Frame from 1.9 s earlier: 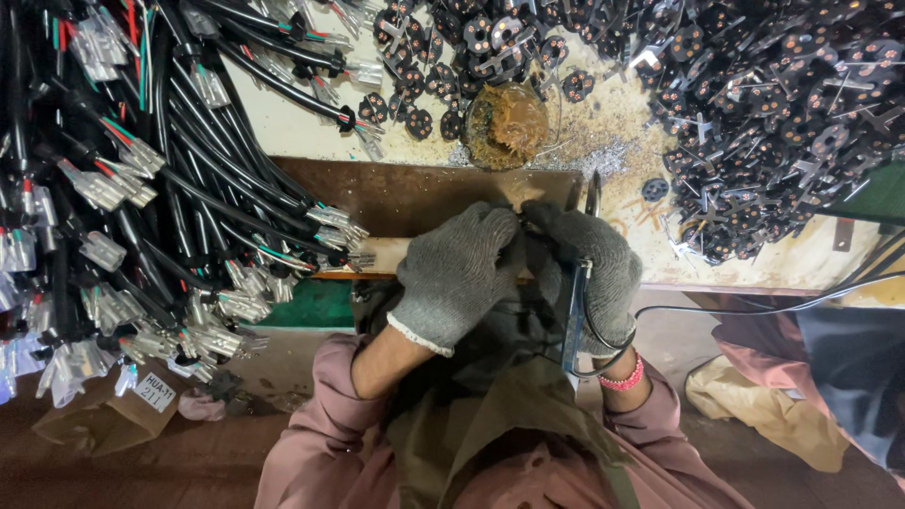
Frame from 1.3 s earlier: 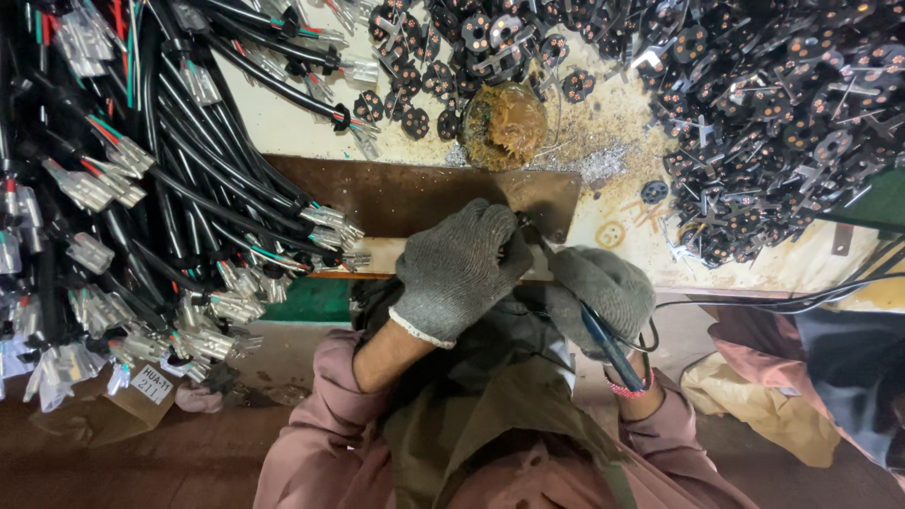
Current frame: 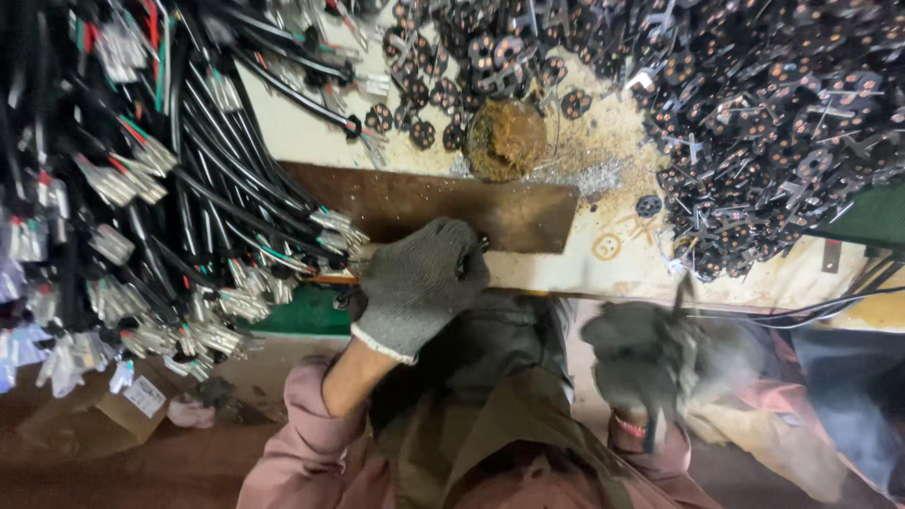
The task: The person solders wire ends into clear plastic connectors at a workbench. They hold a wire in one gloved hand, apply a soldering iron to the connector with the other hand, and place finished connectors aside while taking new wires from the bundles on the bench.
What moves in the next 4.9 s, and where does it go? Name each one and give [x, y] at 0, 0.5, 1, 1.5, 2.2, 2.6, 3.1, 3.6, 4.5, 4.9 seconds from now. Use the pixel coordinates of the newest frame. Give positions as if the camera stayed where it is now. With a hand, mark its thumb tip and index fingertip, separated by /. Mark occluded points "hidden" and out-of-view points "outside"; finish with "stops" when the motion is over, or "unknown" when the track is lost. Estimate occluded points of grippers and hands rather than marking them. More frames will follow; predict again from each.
blue-handled soldering iron: [670, 361] [657, 331] [605, 289] [578, 258] [551, 320] [616, 287] [579, 273] [606, 258] [570, 299] [586, 305]
black cable with red and green wires: hidden hidden hidden hidden [509, 238] [507, 243] [501, 243] [494, 244] [506, 239] [501, 265]
round black contact disc with metal tab: [482, 240] [523, 235] [519, 243] [518, 238] [518, 232] [517, 236] [513, 235] [509, 233] [517, 227] [497, 233]
left hand: [482, 254]/[476, 246] [517, 251]/[509, 239] [511, 262]/[504, 249] [516, 272]/[503, 247] [511, 247]/[500, 239] [509, 253]/[503, 243] [515, 268]/[507, 240] [503, 245]/[490, 234] [513, 249]/[503, 231] [491, 292]/[502, 263]
right hand: [617, 290]/[607, 288] [613, 280]/[598, 291] [553, 258]/[566, 258] [526, 234]/[562, 202] [521, 296]/[529, 273] [566, 251]/[577, 241] [535, 246]/[562, 212] [556, 230]/[599, 213] [522, 280]/[547, 256] [520, 288]/[553, 269]

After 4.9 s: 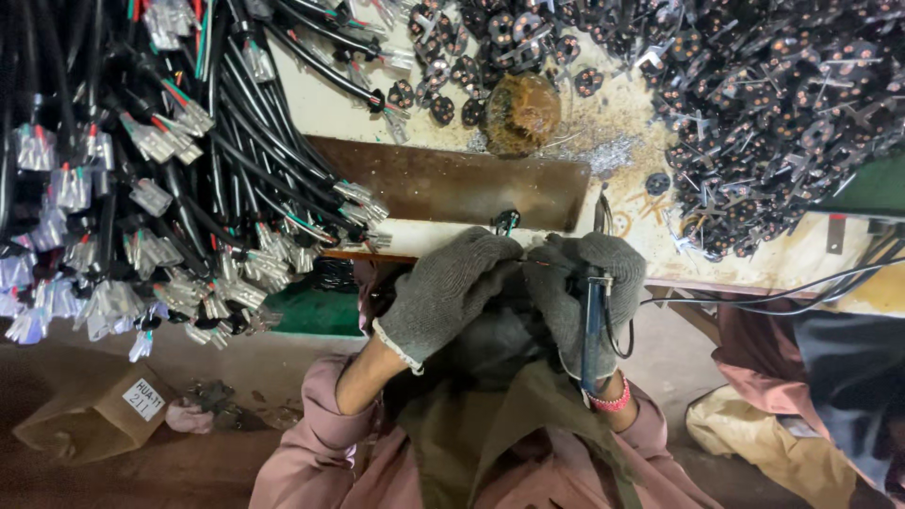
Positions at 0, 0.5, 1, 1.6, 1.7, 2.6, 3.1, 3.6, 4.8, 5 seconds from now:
blue-handled soldering iron: [595, 290] [604, 288] [604, 275] [592, 274] [594, 268] [610, 295] [612, 290] [604, 293] [581, 266] [580, 267]
black cable with red and green wires: [512, 252] [524, 253] [523, 260] [516, 235] [515, 234] [502, 223] [471, 89] [482, 204] [523, 222] [524, 222]
round black contact disc with metal tab: [508, 219] [521, 231] [523, 234] [519, 218] [517, 214] [507, 204] [467, 54] [467, 171] [536, 220] [536, 221]
left hand: [502, 277]/[513, 249] [520, 270]/[521, 247] [518, 271]/[523, 260] [514, 257]/[513, 243] [515, 252]/[515, 238] [509, 233]/[506, 227] [487, 101]/[489, 101] [485, 219]/[476, 209] [513, 237]/[518, 218] [514, 236]/[515, 223]
right hand: [529, 275]/[563, 255] [544, 277]/[571, 253] [541, 266]/[594, 236] [538, 257]/[545, 233] [543, 252]/[558, 224] [572, 251]/[610, 252] [566, 250]/[594, 244] [564, 248]/[581, 245] [531, 236]/[545, 214] [534, 232]/[541, 210]

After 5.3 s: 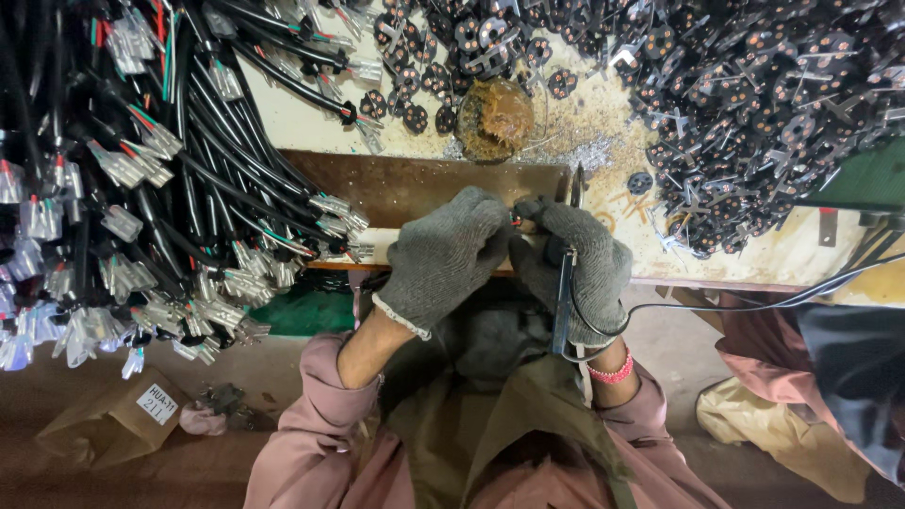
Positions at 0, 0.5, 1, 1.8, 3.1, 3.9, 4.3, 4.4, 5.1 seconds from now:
blue-handled soldering iron: [568, 266] [577, 304] [570, 308] [579, 301] [571, 307] [625, 279] [600, 258] [608, 266] [521, 270]
black cable with red and green wires: [511, 222] [512, 221] [509, 224] [513, 224] [507, 234] [485, 222] [483, 220] [482, 219] [483, 211]
round black contact disc with metal tab: [522, 219] [518, 218] [517, 221] [519, 220] [513, 228] [487, 214] [488, 215] [488, 213] [489, 205]
round black contact disc with metal tab: [561, 83] [561, 83] [561, 83] [561, 83] [561, 83] [561, 83] [537, 189] stops
left hand: [504, 232]/[499, 219] [507, 230]/[502, 221] [509, 245]/[506, 229] [511, 236]/[503, 226] [512, 257]/[505, 238] [476, 227]/[474, 221] [479, 231]/[477, 219] [478, 228]/[476, 220] [484, 219]/[475, 208]
right hand: [512, 235]/[545, 211] [553, 275]/[558, 261] [534, 288]/[548, 268] [545, 280]/[558, 261] [541, 282]/[557, 268] [577, 230]/[602, 222] [555, 193]/[584, 181] [562, 215]/[586, 218] [536, 223]/[522, 191]

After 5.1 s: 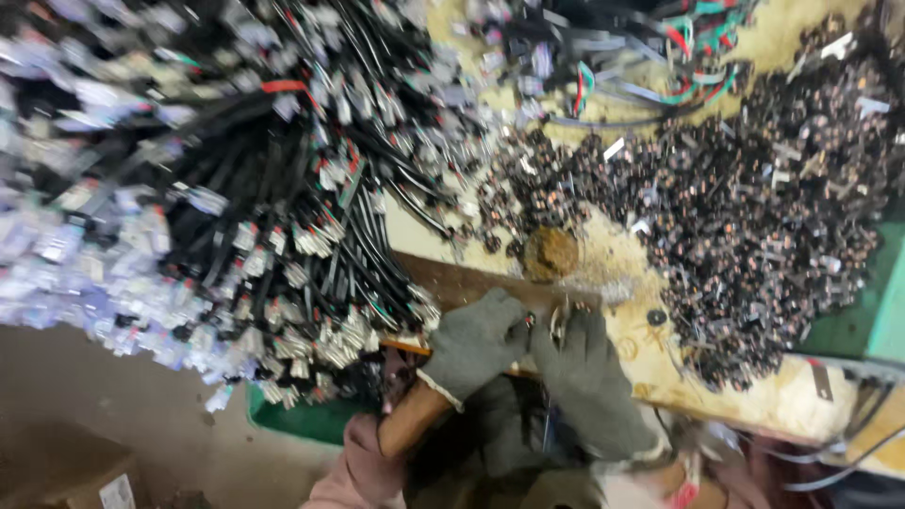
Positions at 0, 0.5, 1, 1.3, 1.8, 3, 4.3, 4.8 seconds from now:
blue-handled soldering iron: [552, 382] [625, 422] [575, 388] [631, 381] [641, 427] [635, 364] [628, 404] [601, 413]
black cable with red and green wires: [523, 325] [531, 336] [535, 356] [512, 372] hidden hidden hidden hidden
left hand: [523, 332]/[517, 322] [529, 340]/[527, 335] [536, 370]/[537, 338] [489, 386]/[496, 357] [596, 387]/[606, 372] [368, 206]/[332, 172] [529, 369]/[528, 353] [530, 373]/[535, 364]
right hand: [567, 342]/[557, 313] [636, 388]/[614, 390] [560, 357]/[579, 343] [591, 351]/[616, 328] [596, 348]/[618, 334] [613, 335]/[629, 329] [583, 361]/[610, 353] [561, 392]/[582, 369]

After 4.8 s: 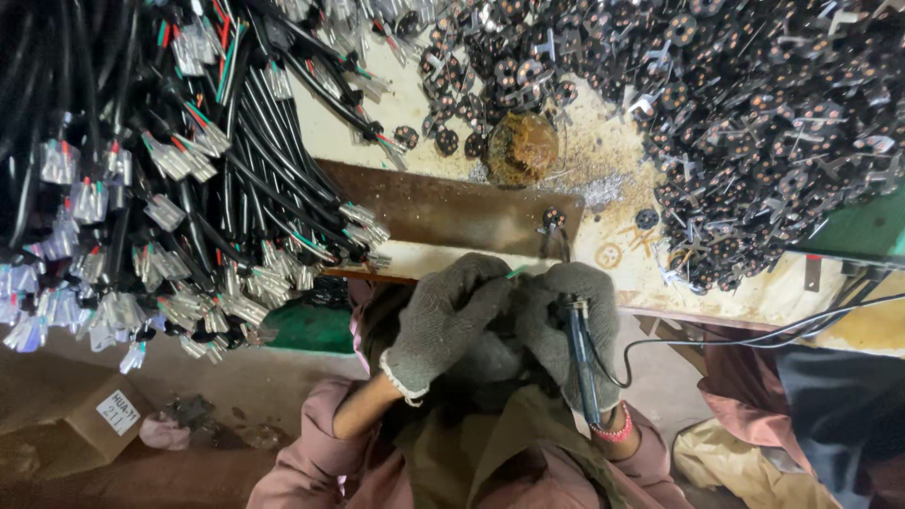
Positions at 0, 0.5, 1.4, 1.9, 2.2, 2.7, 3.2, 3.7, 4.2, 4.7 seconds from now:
blue-handled soldering iron: [577, 322] [598, 308] [619, 296] [594, 295] [571, 288] [579, 323] [568, 324] [573, 321] [579, 321] [581, 325]
round black contact disc with metal tab: [553, 221] [553, 221] [553, 221] [553, 221] [529, 230] stops
black cable with red and green wires: [512, 276] [510, 289] [486, 217] [490, 225] [511, 235] [518, 236] [515, 240] [517, 239] [516, 244] [520, 246]
left hand: [501, 289]/[506, 277] [499, 297]/[502, 286] [491, 220]/[482, 218] [489, 225]/[485, 218] [508, 248]/[498, 243] [510, 249]/[501, 244] [517, 254]/[513, 241] [516, 252]/[514, 237] [514, 261]/[514, 242] [517, 265]/[512, 252]
right hand: [534, 304]/[557, 278] [535, 312]/[572, 280] [573, 249]/[625, 244] [551, 247]/[566, 238] [519, 256]/[559, 232] [552, 310]/[566, 286] [538, 297]/[550, 284] [542, 297]/[553, 281] [543, 301]/[553, 285] [547, 303]/[559, 284]

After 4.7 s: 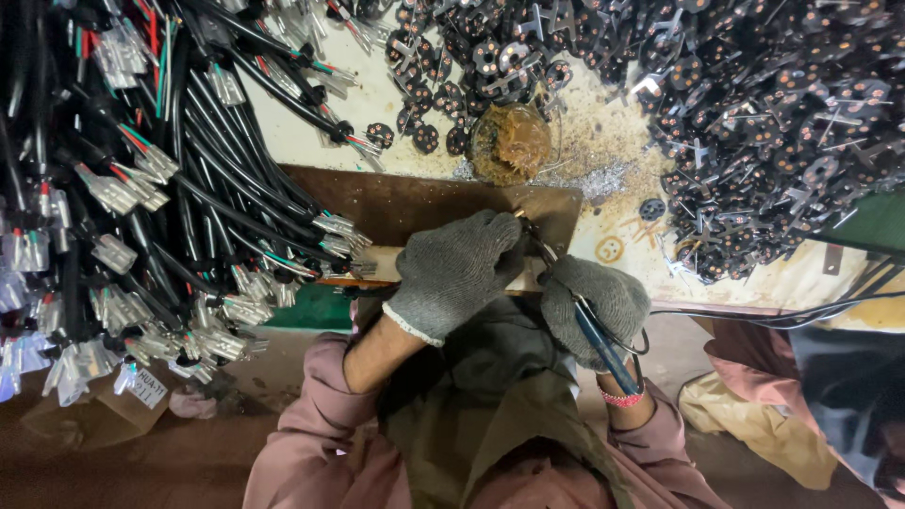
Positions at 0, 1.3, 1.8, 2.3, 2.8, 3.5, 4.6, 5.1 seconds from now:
blue-handled soldering iron: [583, 311] [653, 370] [561, 294] [568, 305] [600, 302] [602, 304] [604, 296] [604, 290]
round black contact disc with metal tab: [525, 225] [519, 235] [516, 236] [514, 237] [517, 241] [522, 254] [522, 257] [520, 249]
black cable with red and green wires: [516, 232] [511, 240] [509, 243] [507, 246] [517, 267] [521, 274] [523, 275] [522, 265]
left hand: [514, 253]/[509, 239] [511, 247]/[506, 239] [524, 263]/[517, 234] [501, 251]/[496, 246] [496, 284]/[507, 263] [511, 290]/[509, 273] [511, 286]/[510, 273] [510, 274]/[510, 263]
right hand: [547, 289]/[559, 270] [613, 296]/[599, 277] [546, 259]/[562, 245] [513, 275]/[536, 259] [550, 289]/[592, 257] [536, 275]/[588, 258] [537, 283]/[583, 251] [532, 279]/[579, 252]

